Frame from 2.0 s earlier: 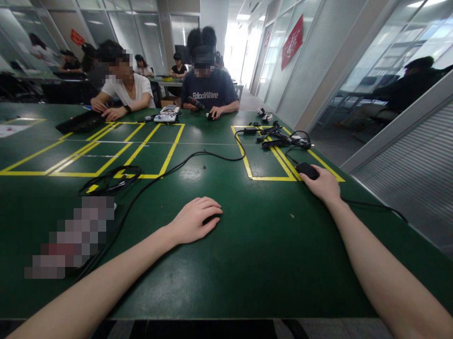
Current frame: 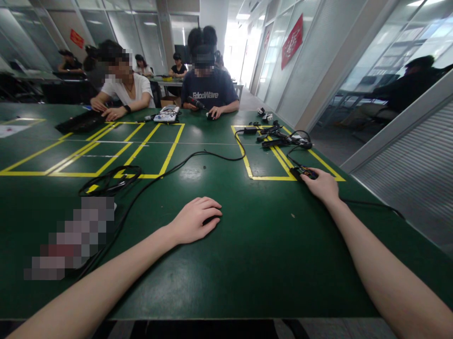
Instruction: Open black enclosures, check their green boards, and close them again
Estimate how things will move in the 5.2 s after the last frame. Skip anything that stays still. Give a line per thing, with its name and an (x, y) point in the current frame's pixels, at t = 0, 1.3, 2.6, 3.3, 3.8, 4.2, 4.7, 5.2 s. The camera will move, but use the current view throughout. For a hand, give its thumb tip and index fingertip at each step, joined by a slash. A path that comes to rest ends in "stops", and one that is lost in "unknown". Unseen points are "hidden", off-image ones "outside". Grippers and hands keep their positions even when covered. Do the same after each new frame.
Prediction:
black enclosure lid: (304, 169) (225, 194) stops
black enclosure base: (298, 175) (228, 231) (227, 221) (227, 221) (227, 221) (226, 222) (224, 216) (225, 215)
green circuit board with black power cables: (306, 173) (226, 210) (223, 207) (223, 207) (225, 208) (223, 216) (222, 212) (224, 210)
left hand: (219, 219)/(222, 220) (223, 223)/(226, 202) (214, 205)/(218, 202) (213, 203)/(216, 198) (221, 220)/(216, 207) (218, 224)/(214, 213) (217, 219)/(211, 209) (214, 218)/(212, 209)
right hand: (300, 175)/(304, 170) (229, 215)/(221, 205) (230, 211)/(219, 204) (243, 208)/(244, 207) (245, 209)/(247, 209) (242, 216)/(245, 216) (243, 213)/(246, 214) (239, 203)/(244, 209)

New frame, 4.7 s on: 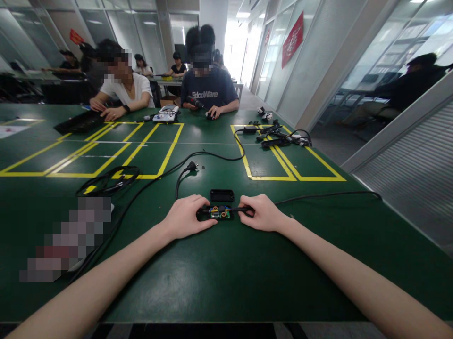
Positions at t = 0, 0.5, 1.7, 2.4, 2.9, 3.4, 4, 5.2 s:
black enclosure lid: (222, 195) (222, 195) (220, 198) (220, 198) (221, 201) (221, 209) (222, 209) (225, 215)
left hand: (214, 220)/(208, 210) (212, 219)/(209, 210) (206, 200)/(209, 196) (207, 200)/(211, 192) (202, 185)/(208, 200) (210, 200)/(213, 200) (216, 220)/(221, 207) (219, 222)/(221, 214)
right hand: (241, 214)/(244, 215) (237, 204)/(242, 210) (231, 203)/(228, 197) (231, 204)/(225, 194) (236, 190)/(228, 192) (233, 200)/(227, 197) (231, 220)/(221, 208) (224, 224)/(224, 214)

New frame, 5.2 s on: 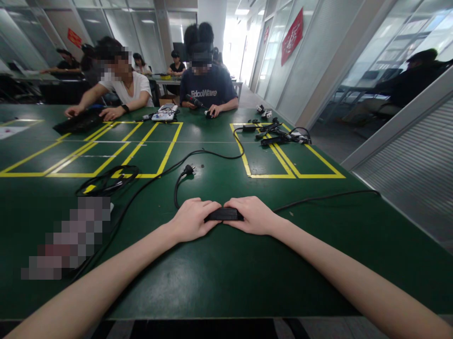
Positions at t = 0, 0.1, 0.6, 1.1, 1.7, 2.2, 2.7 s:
left hand: (219, 220)/(220, 212) (219, 220)/(220, 212) (223, 221)/(221, 210) (222, 220)/(223, 206) (223, 220)/(220, 199) (222, 220)/(216, 212) (221, 215)/(213, 213)
right hand: (224, 222)/(223, 212) (223, 222)/(225, 215) (222, 222)/(221, 210) (223, 222)/(222, 211) (229, 216)/(219, 204) (227, 223)/(215, 204) (225, 221)/(215, 205)

